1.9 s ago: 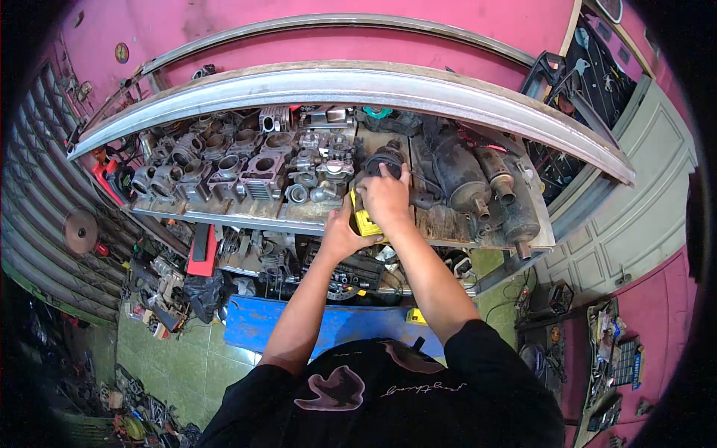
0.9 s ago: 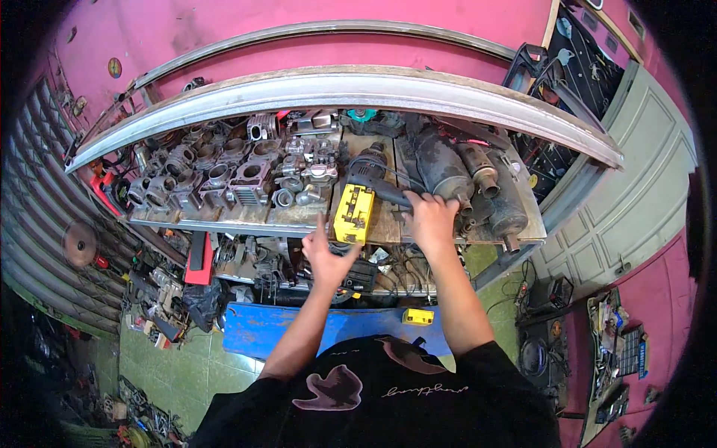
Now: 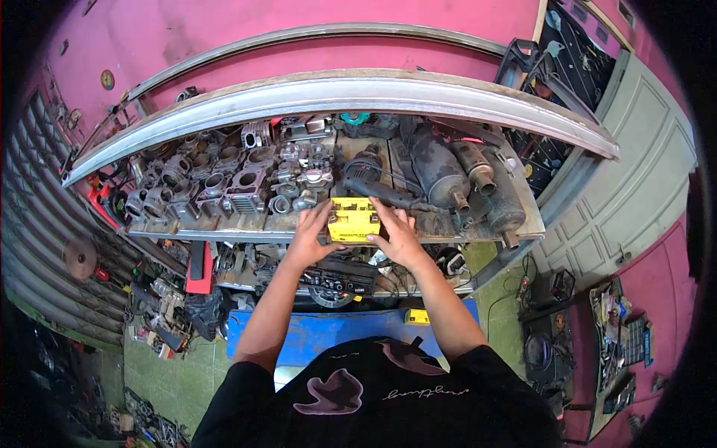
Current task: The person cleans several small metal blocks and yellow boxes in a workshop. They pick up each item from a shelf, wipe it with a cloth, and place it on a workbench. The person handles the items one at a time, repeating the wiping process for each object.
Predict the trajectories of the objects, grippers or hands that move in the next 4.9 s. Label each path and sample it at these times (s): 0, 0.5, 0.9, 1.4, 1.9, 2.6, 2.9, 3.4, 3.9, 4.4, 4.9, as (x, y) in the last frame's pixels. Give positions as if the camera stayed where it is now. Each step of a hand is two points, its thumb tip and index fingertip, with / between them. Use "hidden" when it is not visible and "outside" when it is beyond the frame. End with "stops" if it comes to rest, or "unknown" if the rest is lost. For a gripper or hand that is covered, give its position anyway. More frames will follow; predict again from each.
yellow battery with dark terminals: (354, 220) (356, 219) (358, 224) (456, 326) (517, 423) (574, 444) (593, 439) (601, 428) (599, 429) (610, 429) (610, 429)
left hand: (341, 249)/(331, 203) (338, 246)/(341, 212) (344, 247)/(342, 218) (426, 334)/(435, 303) (494, 418)/(511, 401) (554, 438)/(568, 430) (575, 435)/(593, 422) (584, 426)/(597, 415) (586, 427)/(597, 415) (611, 409)/(625, 397) (607, 404)/(618, 398)
right hand: (371, 240)/(372, 200) (371, 241)/(369, 214) (372, 251)/(373, 222) (451, 346)/(468, 319) (502, 432)/(519, 421) outside (573, 447)/(585, 446) (582, 436)/(595, 430) (578, 439)/(588, 430) (612, 413)/(621, 404) (612, 408)/(618, 402)

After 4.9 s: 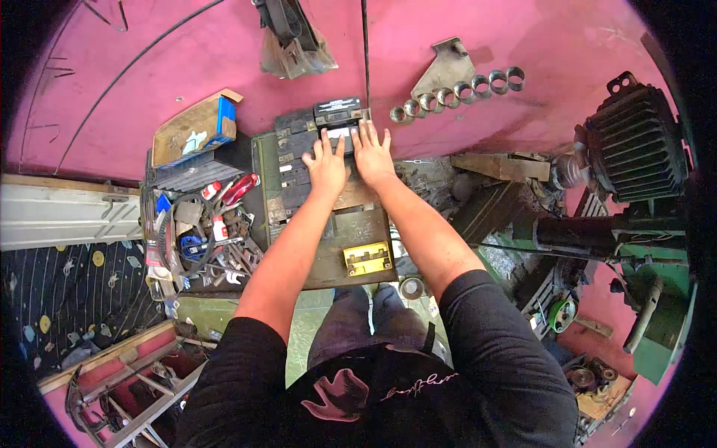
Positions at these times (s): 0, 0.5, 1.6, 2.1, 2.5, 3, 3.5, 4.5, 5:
yellow battery with dark terminals: (367, 259) (367, 259) (367, 259) (367, 259) (367, 259) (367, 259) (362, 266) (358, 171) (345, 146)
black battery with white label: (342, 141) (346, 147) (314, 273) (319, 252) stops
left hand: (344, 171)/(341, 136) (332, 152)/(330, 135) (309, 288)/(297, 259) (315, 267)/(306, 239) (317, 264)/(307, 243) (316, 263)/(307, 244) (352, 278)/(345, 241) (341, 179)/(344, 157) (329, 153)/(331, 136)
right hand: (360, 151)/(354, 129) (364, 149)/(355, 129) (340, 280)/(325, 253) (342, 261)/(331, 232) (343, 258)/(334, 235) (344, 260)/(338, 236) (382, 266)/(376, 220) (378, 175)/(369, 151) (361, 158)/(355, 128)

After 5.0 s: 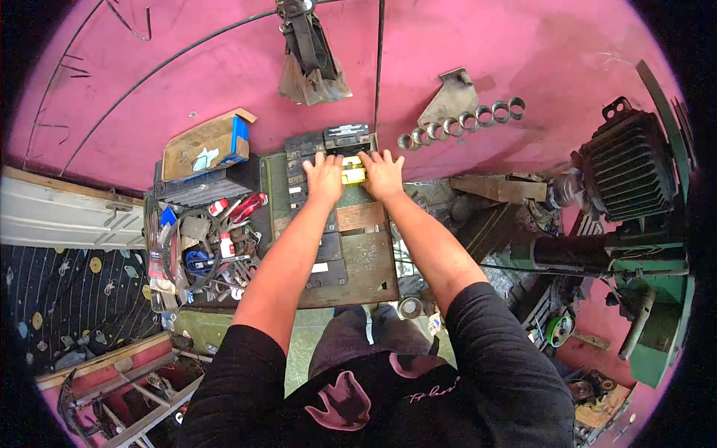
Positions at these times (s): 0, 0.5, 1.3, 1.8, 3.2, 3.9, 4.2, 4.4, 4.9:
yellow battery with dark terminals: (353, 170) (358, 183) (362, 204) (360, 205) hidden hidden hidden hidden hidden
left hand: (336, 176)/(339, 159) (342, 182)/(341, 179) (346, 203)/(345, 197) (346, 222)/(344, 200) (337, 434)/(341, 434) (287, 441)/(288, 444) (252, 436)/(246, 441) (241, 433)/(229, 434) (245, 437)/(239, 435)
right hand: (367, 181)/(362, 153) (372, 183)/(363, 163) (376, 218)/(368, 184) (372, 216)/(368, 183) (279, 376)/(273, 368) (247, 413)/(233, 407) (238, 423)/(222, 418) (237, 425)/(222, 420) (241, 428)/(235, 426)

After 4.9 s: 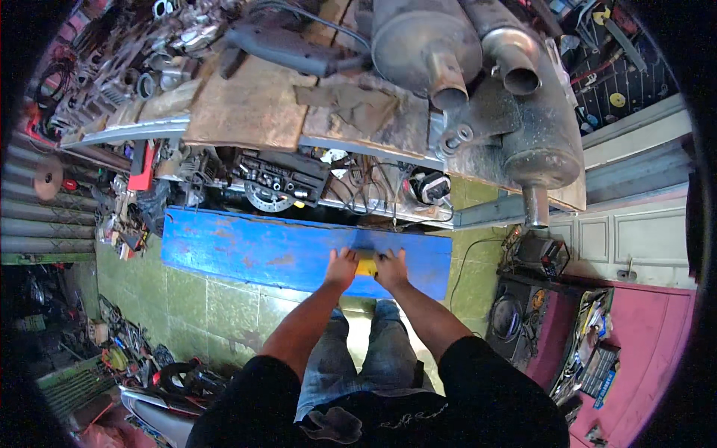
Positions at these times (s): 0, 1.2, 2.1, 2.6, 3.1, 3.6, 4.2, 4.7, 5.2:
yellow Motobatt battery: (365, 264) (249, 80) (273, 74) (272, 65) (269, 66) (265, 71) (265, 73) (248, 89) (214, 81)
small dirty brown cloth: (361, 108) (361, 108) (389, 119) (243, 87) (230, 102) (289, 94) (337, 99) (364, 107) (364, 107)
left hand: (352, 269)/(355, 257) (229, 78)/(227, 35) (259, 62)/(258, 30) (257, 52)/(260, 22) (256, 55)/(258, 28) (256, 56)/(258, 28) (252, 64)/(253, 32) (234, 90)/(237, 47) (233, 163)/(193, 72)
right hand: (378, 277)/(377, 259) (287, 79)/(321, 31) (373, 135)/(369, 113) (253, 108)/(248, 82) (258, 112)/(244, 95) (300, 117)/(291, 96) (348, 127)/(342, 103) (280, 132)/(320, 82) (224, 140)/(262, 125)

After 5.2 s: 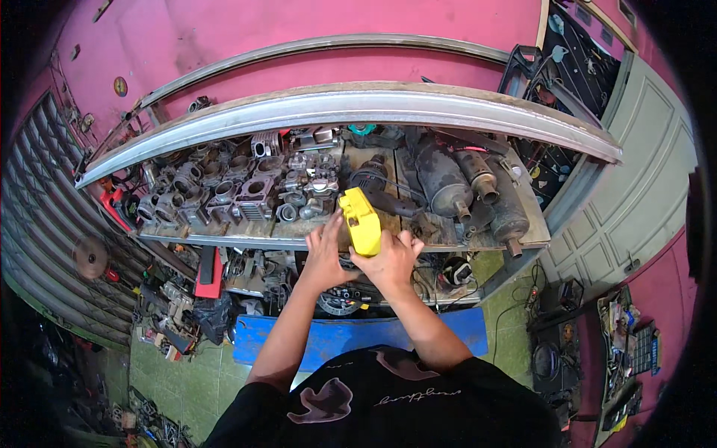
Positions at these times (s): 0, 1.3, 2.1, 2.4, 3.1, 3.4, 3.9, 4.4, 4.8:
yellow Motobatt battery: (361, 221) (356, 205) (361, 214) (362, 217) (351, 223) (355, 225) (359, 223) (365, 223) (366, 221)
small dirty brown cloth: (431, 230) (351, 203) (392, 240) (425, 224) (441, 231) (441, 231) (441, 231) (429, 223) (408, 225)
left hand: (357, 266)/(342, 214) (359, 245)/(337, 182) (360, 247)/(338, 184) (360, 250)/(338, 187) (351, 253)/(332, 190) (349, 259)/(329, 196) (352, 252)/(336, 192) stops
right hand: (356, 252)/(379, 243) (360, 218)/(352, 209) (393, 243)/(390, 234) (414, 235)/(416, 221) (367, 245)/(356, 183) (375, 252)/(360, 194) (374, 255)/(371, 199) (415, 230)/(425, 216) (401, 229)/(406, 215)

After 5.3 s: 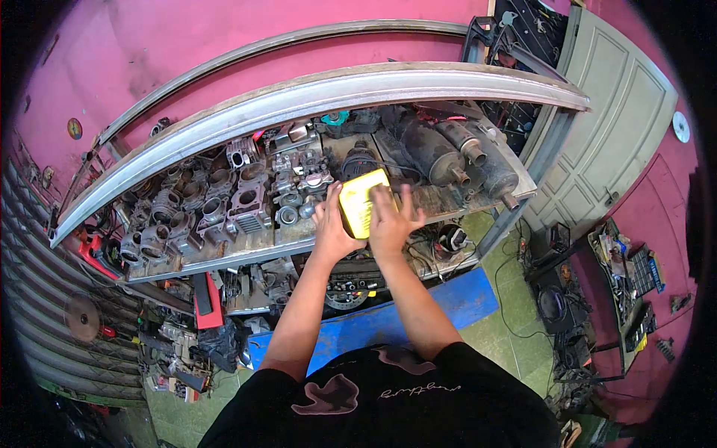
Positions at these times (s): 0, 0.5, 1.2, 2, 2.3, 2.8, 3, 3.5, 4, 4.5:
yellow Motobatt battery: (363, 203) (366, 202) (369, 206) (364, 211) (367, 209) (371, 213) (369, 207) (372, 206) (371, 208) (379, 205)
small dirty brown cloth: (380, 196) (378, 211) (428, 197) (438, 199) (438, 199) (419, 199) (391, 226) (393, 229) (389, 232) (401, 236)
left hand: (368, 236)/(337, 185) (365, 237)/(338, 185) (365, 239)/(337, 187) (361, 245)/(340, 195) (369, 240)/(342, 183) (371, 245)/(347, 184) (370, 241)/(346, 180) (370, 241)/(349, 180) (372, 243)/(350, 183) (377, 239)/(355, 176)
right hand: (374, 207)/(369, 195) (377, 222)/(371, 211) (417, 211)/(414, 195) (369, 223)/(392, 208) (372, 217)/(390, 201) (409, 216)/(403, 210) (393, 231)/(384, 225) (395, 232)/(385, 228) (393, 238)/(384, 233) (401, 230)/(395, 217)

